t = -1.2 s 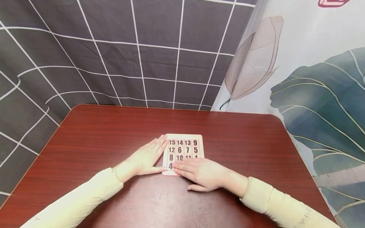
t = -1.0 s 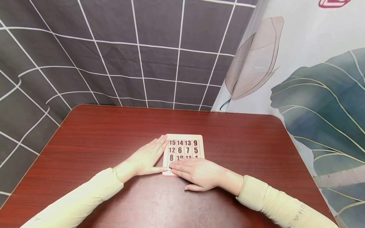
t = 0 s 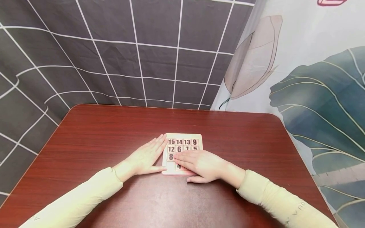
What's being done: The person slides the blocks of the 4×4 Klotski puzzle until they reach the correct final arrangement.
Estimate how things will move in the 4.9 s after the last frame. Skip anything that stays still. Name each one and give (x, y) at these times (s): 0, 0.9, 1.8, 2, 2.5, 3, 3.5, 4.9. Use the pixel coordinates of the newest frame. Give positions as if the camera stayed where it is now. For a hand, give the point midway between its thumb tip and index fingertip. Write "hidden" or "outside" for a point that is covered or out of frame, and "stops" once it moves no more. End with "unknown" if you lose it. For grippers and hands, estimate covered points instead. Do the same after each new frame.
number 8 tile: (171, 157) (170, 166) stops
number 12 tile: (171, 149) (171, 149) (171, 152) (171, 157) stops
number 15 tile: (172, 142) (172, 142) (172, 142) (172, 142) (172, 142) (171, 142) (171, 149) (171, 149)
right hand: (183, 171) (179, 179) (178, 164) (178, 169) (178, 162) (176, 152) (178, 159) (179, 153)

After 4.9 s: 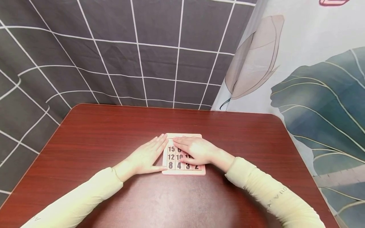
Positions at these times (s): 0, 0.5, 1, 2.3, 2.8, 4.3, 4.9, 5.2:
number 9 tile: hidden hidden hidden hidden (195, 142) (187, 142) stops
number 5 tile: (195, 149) (195, 149) (195, 149) (195, 149) (195, 149) (194, 145) (194, 142) (194, 142)
right hand: (179, 153) (183, 152) (180, 152) (188, 152) (202, 153) (201, 156) (201, 159) (203, 168)

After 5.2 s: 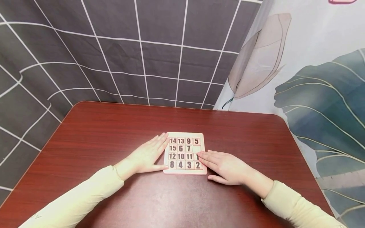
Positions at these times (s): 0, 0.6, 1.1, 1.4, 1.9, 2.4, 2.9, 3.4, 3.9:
number 4 tile: (180, 165) (180, 165) (180, 165) (180, 165) (180, 165) (180, 165) (180, 165) (181, 165) (188, 165)
number 1 tile: (197, 157) (197, 149) stops
number 2 tile: (198, 165) (198, 165) (198, 165) (198, 165) (198, 157) stops
number 3 tile: (189, 165) (189, 165) (189, 165) (189, 165) (189, 165) (189, 165) (198, 165) hidden hidden
right hand: (205, 168) (204, 160) (205, 176) (206, 177) (203, 170) (197, 179) (203, 179) (189, 179) (192, 178)

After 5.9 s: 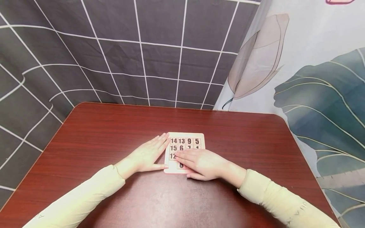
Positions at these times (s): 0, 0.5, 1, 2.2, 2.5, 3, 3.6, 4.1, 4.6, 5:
number 12 tile: (173, 156) (173, 159) (173, 165) stops
number 15 tile: (173, 148) (173, 148) (173, 148) (173, 156) stops
number 14 tile: (174, 141) (174, 141) (174, 141) (174, 141) (174, 141) (174, 141) (174, 149) stops
number 13 tile: (181, 141) (181, 141) (181, 141) (181, 141) (181, 141) (181, 141) (181, 141) (181, 141) (174, 141) (174, 141)
right hand: (183, 168) (182, 173) (182, 176) (179, 169) (179, 159) (179, 150) (180, 160) (187, 153) (180, 153) (186, 151)

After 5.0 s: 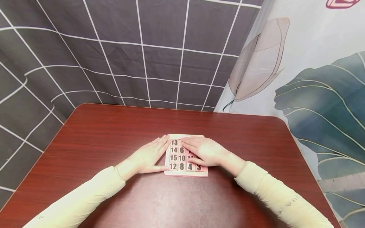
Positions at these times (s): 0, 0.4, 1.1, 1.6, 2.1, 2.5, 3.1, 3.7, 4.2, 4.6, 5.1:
number 9 tile: (190, 143) (190, 143) (182, 143) stops
number 1 tile: (198, 151) (198, 151) (198, 151) (198, 151) (198, 151) (198, 151) (198, 151) (198, 143) stops
number 2 tile: (198, 159) (198, 159) (198, 159) (198, 159) (198, 159) (198, 159) (198, 159) (198, 159) (198, 159) (198, 157) (198, 151)
right hand: (187, 152) (198, 152) (188, 152) (203, 151) (205, 152) (198, 152) (204, 160) (203, 152) (205, 167) (205, 168) (204, 161)

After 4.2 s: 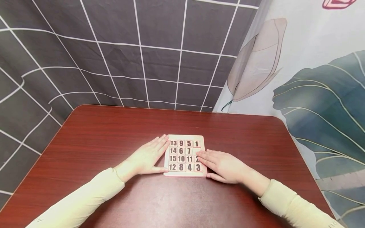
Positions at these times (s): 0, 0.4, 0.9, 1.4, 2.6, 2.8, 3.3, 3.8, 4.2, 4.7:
number 4 tile: (189, 168) (189, 168) (189, 168) (189, 168) (189, 167) (191, 168) (198, 168) hidden hidden hidden
number 8 tile: (181, 167) (181, 167) (181, 167) (181, 167) (181, 167) (181, 167) (181, 167) (181, 167) (182, 167) (190, 168)
number 2 tile: (197, 159) (198, 158) (197, 151) stops
number 3 tile: (198, 168) (198, 168) (198, 168) (198, 167) (198, 159) stops
right hand: (204, 167) (204, 168) (203, 161) (205, 177) (199, 179) (196, 181) (204, 180) (199, 180) (190, 180) (198, 179)

